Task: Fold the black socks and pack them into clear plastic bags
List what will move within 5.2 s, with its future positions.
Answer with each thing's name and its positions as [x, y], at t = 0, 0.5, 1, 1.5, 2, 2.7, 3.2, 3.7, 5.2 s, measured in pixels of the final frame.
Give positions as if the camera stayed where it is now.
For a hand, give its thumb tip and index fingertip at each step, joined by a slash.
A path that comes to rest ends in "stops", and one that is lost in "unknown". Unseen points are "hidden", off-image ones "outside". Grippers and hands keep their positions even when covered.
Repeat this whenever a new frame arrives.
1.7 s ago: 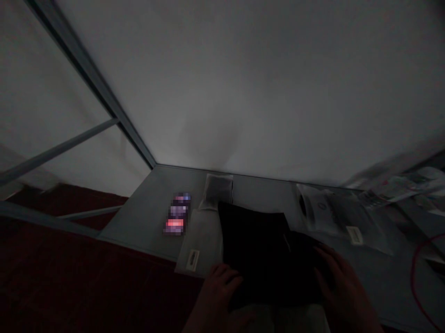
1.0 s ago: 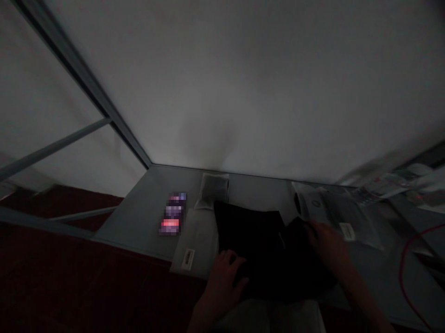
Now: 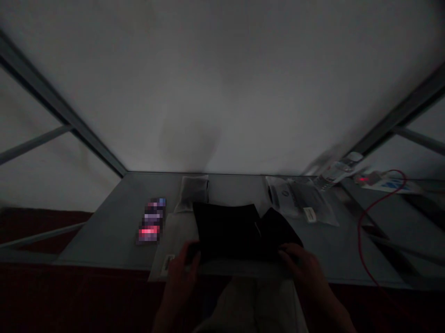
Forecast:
black fabric garment: [240, 233] [239, 237] [245, 243] [249, 246] [247, 246] [261, 248] [264, 250] [253, 245] [238, 227]
left hand: [198, 254]/[198, 245] [204, 237]/[202, 225] [222, 233]/[232, 206] [221, 234]/[233, 230] [211, 254]/[223, 237] [253, 237]/[259, 230] [258, 249]/[263, 248] [244, 276]/[257, 256] [233, 275]/[248, 260]
right hand: [280, 253]/[281, 257] [270, 237]/[280, 243] [265, 234]/[247, 216] [259, 225]/[246, 216] [277, 236]/[270, 226] [287, 247]/[280, 239] [284, 256]/[280, 251] [266, 256]/[273, 241] [248, 231]/[241, 223]

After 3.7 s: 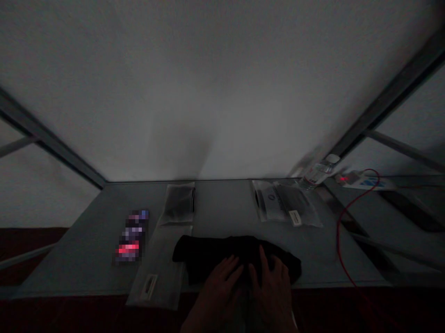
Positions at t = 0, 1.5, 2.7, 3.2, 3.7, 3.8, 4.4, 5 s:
black fabric garment: [240, 253] [225, 235] [225, 232] [227, 237] [229, 255] [229, 253] [228, 247] [228, 242]
left hand: [230, 288]/[244, 265] [220, 288]/[235, 270] [219, 243]/[207, 234] [226, 293]/[228, 252] [212, 289]/[224, 273] [214, 287]/[222, 270] [226, 275]/[221, 242] [219, 230]/[216, 231]
right hand: [253, 265]/[260, 247] [235, 239]/[227, 231] [236, 239]/[242, 235] [249, 282]/[232, 255] [253, 297]/[237, 274] [254, 290]/[240, 270] [242, 274]/[239, 262] [234, 226]/[241, 226]

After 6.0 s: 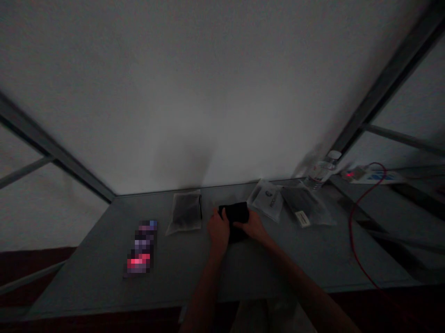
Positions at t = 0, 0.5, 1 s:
right hand: [235, 224]/[238, 210] [235, 213]/[239, 201] [235, 215]/[237, 204]

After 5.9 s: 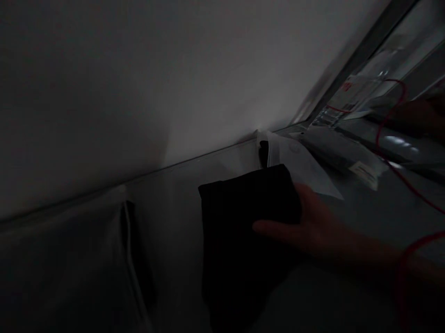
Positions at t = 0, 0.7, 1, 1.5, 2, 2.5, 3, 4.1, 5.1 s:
black fabric garment: [245, 236] [252, 232] [261, 206] [259, 204] [257, 211] [254, 215] hidden [335, 307] [302, 234]
clear plastic bag: hidden hidden outside [189, 221] [161, 241] [173, 273] [164, 239] [158, 240] [164, 263]
right hand: [252, 228]/[250, 207] [262, 209]/[258, 178] [276, 195]/[267, 161] [268, 190]/[262, 162] [272, 189]/[262, 164] [271, 191]/[263, 166] unknown

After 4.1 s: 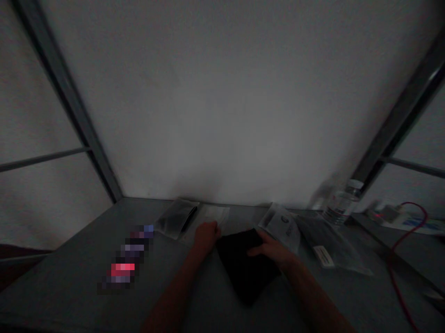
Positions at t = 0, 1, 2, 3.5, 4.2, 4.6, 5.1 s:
black fabric garment: [248, 263] [251, 241] [255, 256] [250, 237] [247, 236] [251, 231] [252, 229]
clear plastic bag: [210, 222] [211, 224] [223, 229] [225, 222] [224, 222] [230, 222] [231, 226]
left hand: [217, 229]/[216, 233] [222, 228]/[222, 235] [240, 235]/[238, 243] [238, 235]/[235, 244] [233, 238]/[231, 244] [242, 244]/[240, 250] [246, 249]/[245, 258]
right hand: [250, 254]/[244, 239] [253, 228]/[251, 225] [249, 237]/[246, 234] [245, 234]/[248, 228] [246, 228]/[250, 223] [248, 225]/[254, 220] [246, 226]/[250, 220]

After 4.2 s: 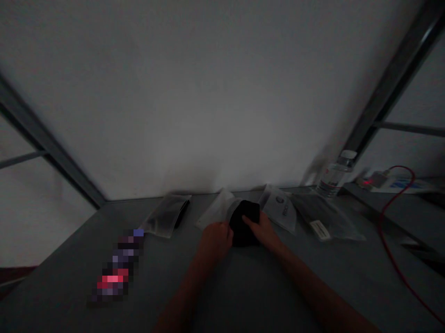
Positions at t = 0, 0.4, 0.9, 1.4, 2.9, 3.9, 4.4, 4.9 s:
black fabric garment: [243, 224] [247, 218] [248, 216] [242, 222] [237, 237] [211, 213] [201, 211] [201, 211]
clear plastic bag: [218, 213] [224, 212] [225, 216] [226, 218] [234, 237] [210, 213] [199, 211] [199, 211]
clear plastic bag with black garment inside: [280, 207] [280, 207] [280, 207] [280, 207] [280, 207] [277, 202] [259, 232] [248, 227]
left hand: [229, 228]/[228, 233] [239, 233]/[237, 238] [243, 237]/[243, 245] [244, 236]/[243, 245] [232, 216]/[225, 213] [226, 230]/[229, 212] [242, 226]/[235, 218] [237, 221]/[225, 205]
right hand: [242, 216]/[245, 209] [243, 213]/[250, 206] [241, 214]/[245, 207] [242, 209]/[235, 218] [240, 211]/[230, 219] [278, 200]/[272, 199] [281, 242]/[283, 235] [244, 223]/[244, 219]

